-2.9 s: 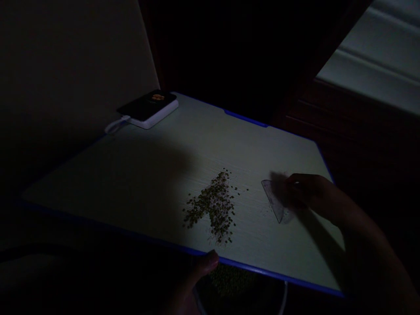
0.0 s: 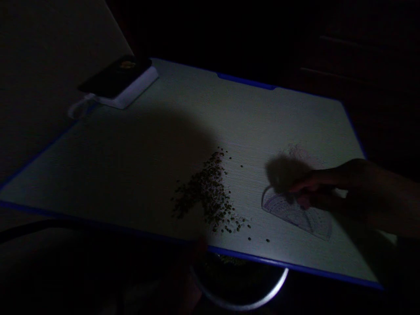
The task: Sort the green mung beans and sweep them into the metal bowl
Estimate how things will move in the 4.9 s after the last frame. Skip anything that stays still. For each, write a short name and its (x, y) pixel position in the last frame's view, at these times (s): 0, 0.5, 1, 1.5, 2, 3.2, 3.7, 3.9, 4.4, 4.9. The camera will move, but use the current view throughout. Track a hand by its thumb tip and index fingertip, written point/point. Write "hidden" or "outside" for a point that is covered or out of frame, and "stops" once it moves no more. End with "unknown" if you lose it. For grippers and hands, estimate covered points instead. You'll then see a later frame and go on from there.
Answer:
clear plastic protractor: (297, 212) (279, 233) (276, 234) (273, 235) (266, 231) (276, 235) (291, 157) (291, 152) (275, 156) (247, 158)
right hand: (303, 204)/(296, 196) (282, 224)/(278, 223) (277, 221)/(273, 223) (274, 225)/(269, 225) (268, 218)/(258, 216) (279, 224)/(265, 218) (310, 148)/(303, 147) (304, 148)/(299, 145) (296, 155)/(288, 153) (262, 156)/(246, 156)

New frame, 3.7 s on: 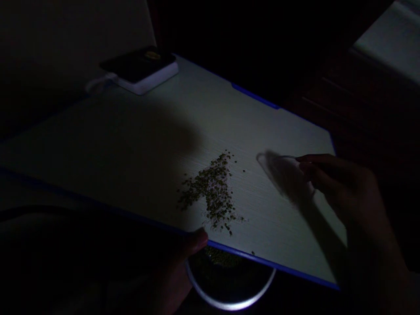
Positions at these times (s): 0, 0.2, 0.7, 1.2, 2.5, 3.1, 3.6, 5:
clear plastic protractor: (287, 170) (288, 165) (275, 166) (252, 164) (275, 215) (273, 238) (264, 241) (253, 229)
left hand: (198, 227)/(204, 218) (201, 229)/(206, 221) (203, 230)/(210, 221) (201, 232)/(209, 208) (204, 228)/(213, 216) (204, 228)/(215, 224) (201, 228)/(216, 218) (206, 232)/(217, 225)
right hand: (306, 165)/(298, 163) (300, 164)/(295, 161) (294, 168)/(285, 165) (266, 164)/(252, 161) (290, 210)/(274, 212) (281, 230)/(269, 231) (269, 233)/(260, 234) (263, 218)/(252, 216)

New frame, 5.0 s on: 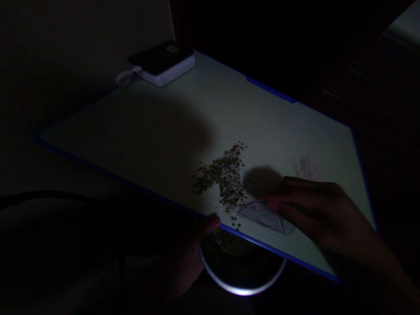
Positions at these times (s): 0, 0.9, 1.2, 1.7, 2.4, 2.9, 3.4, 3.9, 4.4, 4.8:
clear plastic protractor: (264, 216) (259, 215) (258, 219) (257, 222) (252, 223) (277, 195) (285, 206) (284, 195) (293, 212) (271, 232)
left hand: (218, 216)/(228, 212) (217, 217)/(229, 215) (217, 218)/(225, 222) (218, 219)/(230, 223) (218, 218)/(232, 218) (211, 217)/(219, 205) (209, 214)/(219, 210) (212, 213)/(216, 214) (212, 212)/(217, 216) (210, 212)/(223, 218)
right hand: (275, 206)/(264, 205) (271, 208)/(260, 207) (269, 208)/(258, 209) (267, 211)/(257, 213) (261, 216)/(251, 216) (300, 189)/(292, 190) (291, 199)/(285, 196) (292, 183)/(283, 183) (299, 203)/(289, 201) (274, 226)/(264, 222)

